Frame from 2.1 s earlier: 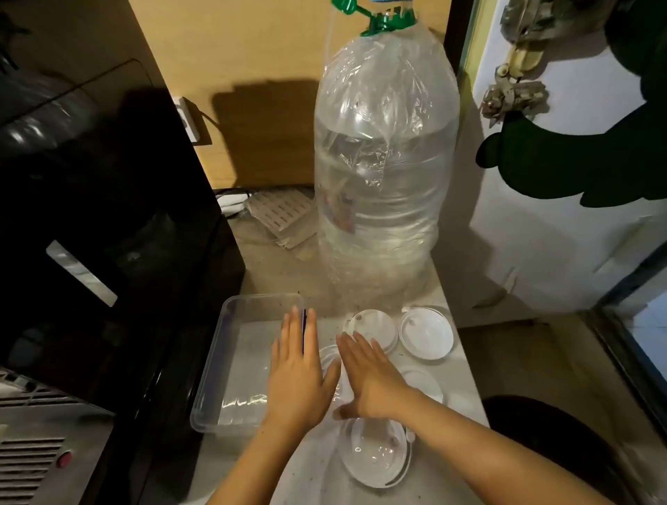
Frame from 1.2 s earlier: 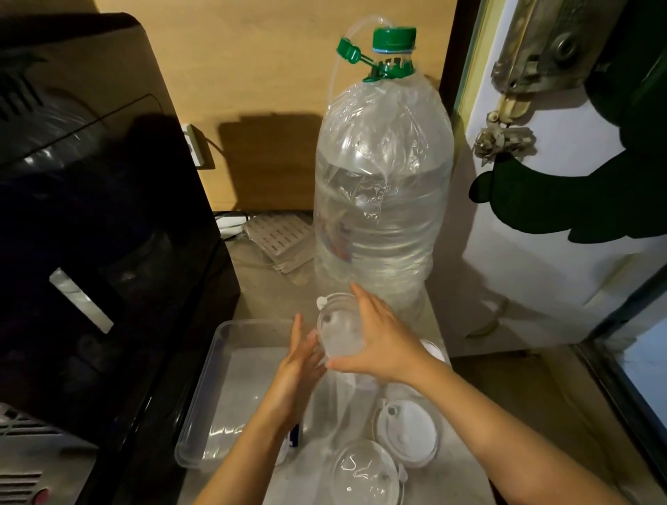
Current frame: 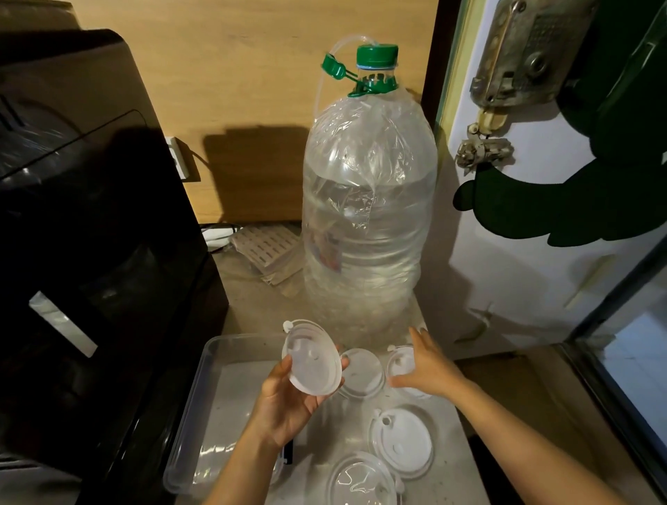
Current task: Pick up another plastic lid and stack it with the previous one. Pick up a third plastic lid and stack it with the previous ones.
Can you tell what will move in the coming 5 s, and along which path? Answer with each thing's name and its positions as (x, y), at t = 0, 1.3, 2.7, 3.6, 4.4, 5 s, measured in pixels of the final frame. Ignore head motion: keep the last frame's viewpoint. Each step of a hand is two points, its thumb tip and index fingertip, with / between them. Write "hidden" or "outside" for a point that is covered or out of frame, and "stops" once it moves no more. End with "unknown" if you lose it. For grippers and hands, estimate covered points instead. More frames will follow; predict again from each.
white plastic cup lid: (312, 358) (321, 350) (291, 348) (289, 354) (291, 346) (297, 343)
white plastic cup lid: (410, 371) (346, 330) (292, 345) (286, 348) (288, 338) (288, 333)
white plastic cup lid: (360, 373) (360, 373) (360, 373) (348, 372) (330, 294) (298, 307)
left hand: (303, 368)/(330, 343) (318, 354)/(343, 332) (285, 358)/(301, 328) (286, 359)/(299, 334) (286, 353)/(301, 327) (284, 340)/(307, 312)
right hand: (383, 382)/(411, 322) (328, 366)/(342, 282) (323, 359)/(333, 300) (335, 395)/(353, 347) (336, 280)/(326, 287) (323, 294)/(304, 298)

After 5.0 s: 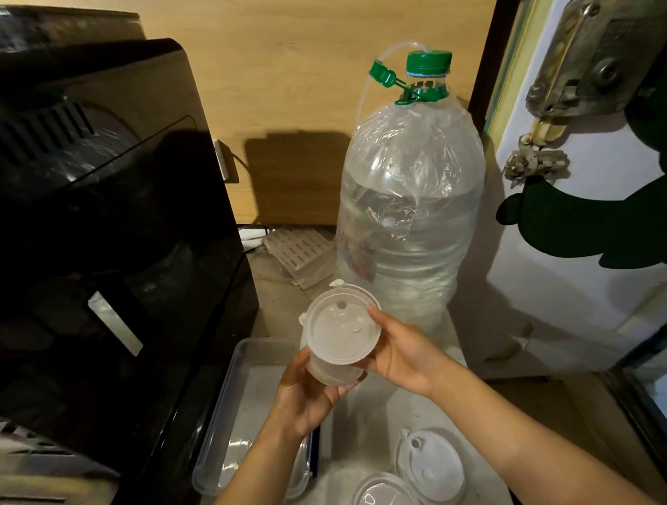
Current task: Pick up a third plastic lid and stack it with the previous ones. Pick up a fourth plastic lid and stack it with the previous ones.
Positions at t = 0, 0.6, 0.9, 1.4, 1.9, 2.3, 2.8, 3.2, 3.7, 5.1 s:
white plastic cup lid: (331, 356) (339, 357) (339, 358) (340, 366) (344, 373) (345, 389) (348, 448) (340, 488) (324, 480) (317, 399)
white plastic cup lid: (333, 354) (341, 355) (340, 356) (341, 363) (345, 371) (346, 387) (350, 447) (341, 487) (325, 479) (321, 396)
white plastic cup lid: (342, 325) (344, 351) (343, 353) (343, 363) (348, 371) (353, 399) (361, 481) outside outside (321, 439)
white plastic cup lid: (386, 493) (386, 493) (386, 493) (386, 493) (386, 493) (386, 493) (386, 493) (386, 493) outside (340, 358)
left hand: (320, 354)/(340, 324) (322, 364)/(348, 331) (322, 370)/(350, 334) (323, 374)/(355, 340) (336, 379)/(362, 349) (332, 396)/(362, 360) (336, 460)/(367, 412) outside/(353, 440) outside/(335, 434) (332, 423)/(341, 357)
right hand: (360, 307)/(339, 310) (357, 316)/(343, 314) (358, 320)/(344, 316) (353, 323)/(340, 320) (348, 331)/(348, 316) (356, 347)/(351, 328) outside/(374, 433) outside outside (306, 379)/(337, 327)

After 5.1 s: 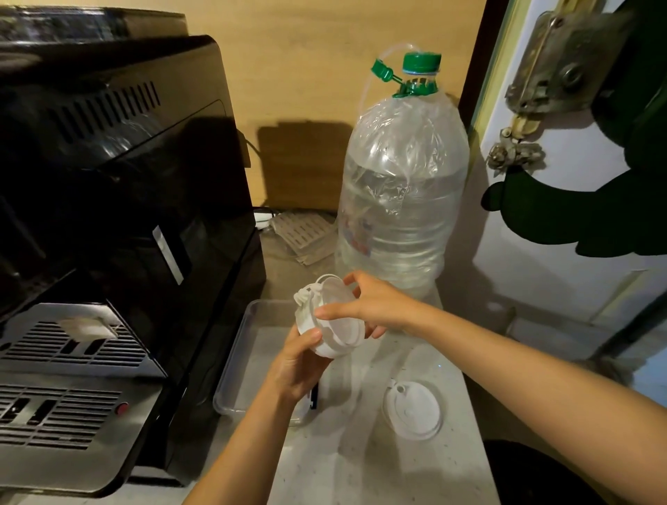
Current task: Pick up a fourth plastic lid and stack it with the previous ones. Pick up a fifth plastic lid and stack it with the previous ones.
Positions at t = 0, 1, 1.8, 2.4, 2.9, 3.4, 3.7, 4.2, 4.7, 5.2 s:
white plastic cup lid: (321, 325) (328, 337) (331, 356) (327, 365) (321, 351) (321, 340) (329, 334) (333, 317) stops
white plastic cup lid: (324, 323) (332, 336) (335, 355) (330, 363) (324, 349) (323, 338) (330, 332) (334, 315) stops
white plastic cup lid: (327, 321) (335, 334) (338, 353) (333, 362) (327, 347) (325, 336) (331, 330) (335, 313) stops
white plastic cup lid: (339, 313) (339, 332) (341, 349) (336, 357) (330, 344) (328, 335) (333, 330) (338, 316) stops
white plastic cup lid: (413, 409) (413, 409) (408, 405) (404, 399) (373, 329) (364, 314) (348, 305) (345, 304) (338, 308) (340, 312)
left hand: (334, 332)/(340, 300) (345, 342)/(339, 308) (344, 371)/(344, 330) (334, 387)/(340, 338) (327, 358)/(331, 327) (323, 343)/(337, 321) (319, 332)/(339, 308) (320, 310)/(348, 294) stops
right hand: (313, 309)/(338, 279) (321, 318)/(340, 304) (380, 425)/(421, 382) (381, 409)/(417, 375) (362, 325)/(356, 321) (374, 281)/(347, 284) (358, 285)/(342, 286) (351, 284)/(338, 281) (346, 293)/(332, 284) (341, 295)/(328, 285)

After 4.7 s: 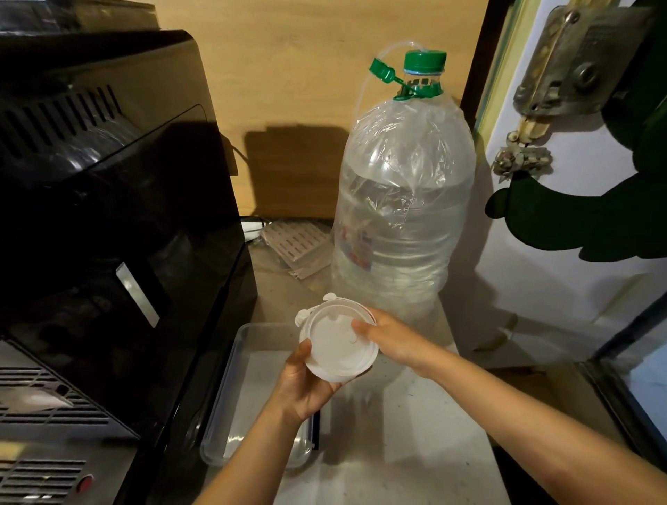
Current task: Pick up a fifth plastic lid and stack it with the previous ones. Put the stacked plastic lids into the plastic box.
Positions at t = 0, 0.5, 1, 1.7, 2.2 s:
white plastic cup lid: (336, 347) (338, 350) (340, 355) (279, 338) (282, 381)
white plastic cup lid: (337, 345) (339, 349) (341, 354) (283, 338) (283, 380)
white plastic cup lid: (338, 344) (341, 348) (342, 353) (287, 337) (284, 378)
white plastic cup lid: (339, 342) (342, 346) (343, 351) (291, 337) (285, 377)
white plastic cup lid: (341, 338) (343, 342) (345, 351) (296, 337) (287, 375)
left hand: (319, 350)/(349, 320) (317, 354)/(354, 323) (323, 356)/(360, 331) (310, 366)/(274, 302) (307, 394)/(280, 341)
right hand: (349, 320)/(332, 309) (343, 323)/(327, 310) (337, 329)/(324, 321) (313, 317)/(312, 294) (307, 335)/(307, 311)

